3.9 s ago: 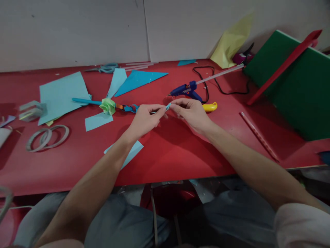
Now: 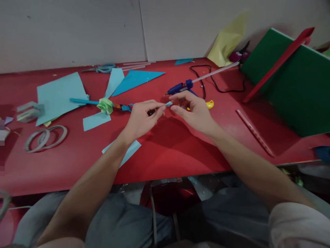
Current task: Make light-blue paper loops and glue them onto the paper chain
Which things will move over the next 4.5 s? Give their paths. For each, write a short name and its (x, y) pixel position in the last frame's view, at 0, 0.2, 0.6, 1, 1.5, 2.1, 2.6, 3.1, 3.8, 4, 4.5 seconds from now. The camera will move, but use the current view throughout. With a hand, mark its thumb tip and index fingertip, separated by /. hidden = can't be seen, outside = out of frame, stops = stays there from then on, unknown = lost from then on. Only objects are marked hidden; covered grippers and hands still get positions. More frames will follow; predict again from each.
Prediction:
light-blue paper strip: (169, 104) (170, 107) (170, 107) (171, 110) (169, 110) (169, 108) (170, 109) (169, 109) (169, 107) (168, 109) (166, 121)
left hand: (168, 106)/(167, 112) (172, 108)/(169, 114) (169, 109)/(168, 111) (167, 111)/(168, 111) (165, 111)/(165, 112) (167, 109)/(167, 110) (167, 110)/(167, 111) (168, 111)/(167, 111) (172, 108)/(170, 113) (174, 109)/(169, 112) (177, 107)/(166, 112)
right hand: (170, 106)/(171, 103) (168, 107)/(173, 110) (169, 110)/(172, 106) (170, 114)/(170, 107) (188, 91)/(189, 98) (172, 111)/(173, 102) (168, 111)/(170, 111) (170, 112)/(171, 109) (169, 105)/(170, 104) (167, 103)/(170, 107) (169, 103)/(171, 109)

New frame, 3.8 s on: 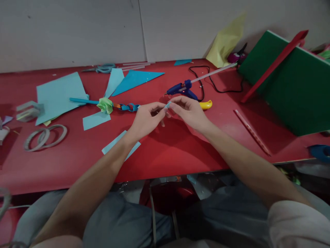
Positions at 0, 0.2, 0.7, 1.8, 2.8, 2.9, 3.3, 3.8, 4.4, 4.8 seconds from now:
light-blue paper strip: (168, 106) (167, 108) (165, 120) (163, 118) (169, 105) (170, 103) (180, 91) (165, 128) (164, 125) (159, 116)
left hand: (171, 107)/(169, 112) (172, 108)/(168, 111) (176, 106)/(165, 112) (171, 102)/(165, 109) (169, 106)/(170, 109) (171, 104)/(172, 107) (177, 96)/(177, 99) (167, 113)/(165, 121) (170, 102)/(170, 117) (165, 100)/(165, 113)
right hand: (168, 105)/(168, 104) (166, 103)/(169, 106) (168, 103)/(170, 109) (163, 98)/(162, 104) (166, 99)/(171, 105) (169, 98)/(173, 104) (178, 89)/(181, 96) (159, 106)/(165, 111) (164, 102)/(167, 108) (166, 101)/(165, 107)

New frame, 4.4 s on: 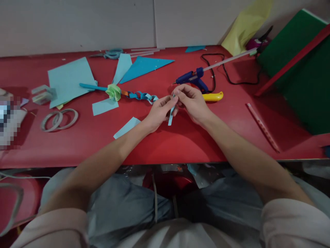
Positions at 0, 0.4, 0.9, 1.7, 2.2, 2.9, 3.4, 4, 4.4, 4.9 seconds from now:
light-blue paper strip: (172, 113) (167, 103) (173, 110) (171, 108) (167, 94) (172, 87) (162, 110) (167, 104) (169, 101) (163, 103)
left hand: (179, 90)/(178, 106) (174, 87)/(173, 102) (180, 94)/(177, 107) (179, 93)/(175, 107) (170, 84)/(164, 96) (166, 80)/(161, 92) (158, 113)/(163, 106) (171, 117)/(173, 116) (171, 114)/(171, 119) (165, 102)/(164, 109)
right hand: (174, 88)/(175, 96) (176, 87)/(173, 95) (175, 90)/(177, 97) (176, 89)/(174, 96) (169, 97)/(174, 102) (180, 83)/(185, 90) (168, 101)/(166, 101) (164, 93)/(163, 87) (166, 90)/(169, 90) (164, 103)/(166, 102)

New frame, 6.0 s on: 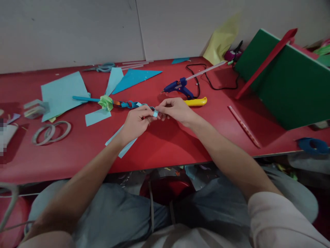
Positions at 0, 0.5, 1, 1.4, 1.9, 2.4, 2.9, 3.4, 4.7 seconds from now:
light-blue paper strip: (155, 114) (151, 112) (159, 117) (168, 118) (168, 119) (164, 116) (153, 110) (155, 111) (149, 116)
left hand: (158, 114)/(158, 121) (155, 113)/(152, 123) (161, 121)/(160, 123) (154, 115)/(158, 111) (165, 126)/(159, 117) (156, 123)/(157, 121) (146, 106)/(144, 105) (146, 106)/(144, 103) (139, 101)/(137, 102)
right hand: (149, 107)/(158, 112) (153, 112)/(156, 118) (156, 109)/(158, 112) (155, 116)/(156, 116) (157, 106)/(155, 105) (162, 105)/(160, 97) (161, 107)/(158, 107) (161, 109)/(160, 110) (177, 96)/(180, 92)

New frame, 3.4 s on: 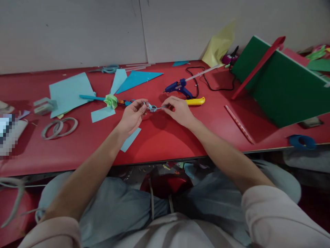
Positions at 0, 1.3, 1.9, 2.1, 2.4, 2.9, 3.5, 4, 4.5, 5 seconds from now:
dark blue hot glue gun: (177, 85) (177, 85) (177, 85) (177, 85) (177, 85) (177, 85) (177, 85) (177, 85) (179, 84) (185, 77)
left hand: (148, 104)/(146, 102) (142, 99)/(140, 100) (144, 100)/(142, 105) (149, 104)/(148, 108) (151, 106)/(151, 109) (152, 105)/(147, 108) (153, 105)/(155, 107) (154, 103)/(152, 105) stops
right hand: (162, 108)/(161, 108) (176, 96)/(179, 92) (152, 100)/(156, 107) (154, 99)/(154, 103) (155, 100)/(153, 101) (155, 108)/(150, 107) (156, 105)/(152, 106) (182, 93)/(174, 93) (178, 92)/(183, 89) (177, 90)/(179, 88)

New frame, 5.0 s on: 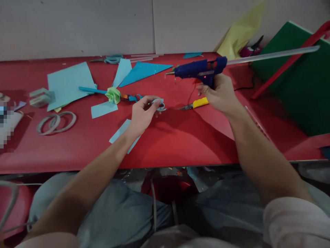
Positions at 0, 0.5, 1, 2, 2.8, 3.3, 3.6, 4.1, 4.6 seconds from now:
light-blue paper strip: (159, 103) (159, 103) (158, 102) (157, 107) (157, 83) (152, 78) (150, 71) (162, 94) (160, 96)
dark blue hot glue gun: (202, 69) (193, 80) (198, 74) (210, 63) (207, 63) (208, 64) (205, 67) (208, 65) (197, 80)
left hand: (163, 97)/(160, 101) (162, 97)/(159, 100) (161, 98)/(158, 99) (160, 100)/(160, 101) (165, 81)/(159, 82) (159, 75)/(150, 74) (156, 70)/(147, 76) (168, 94)/(163, 94) (165, 96)/(163, 96)
right hand: (192, 85)/(193, 82) (189, 94)/(188, 93) (193, 88)/(192, 89) (203, 77)/(205, 80) (202, 75)/(204, 74) (203, 77)/(207, 74) (201, 79)/(204, 75) (201, 75)/(202, 79) (193, 89)/(195, 92)

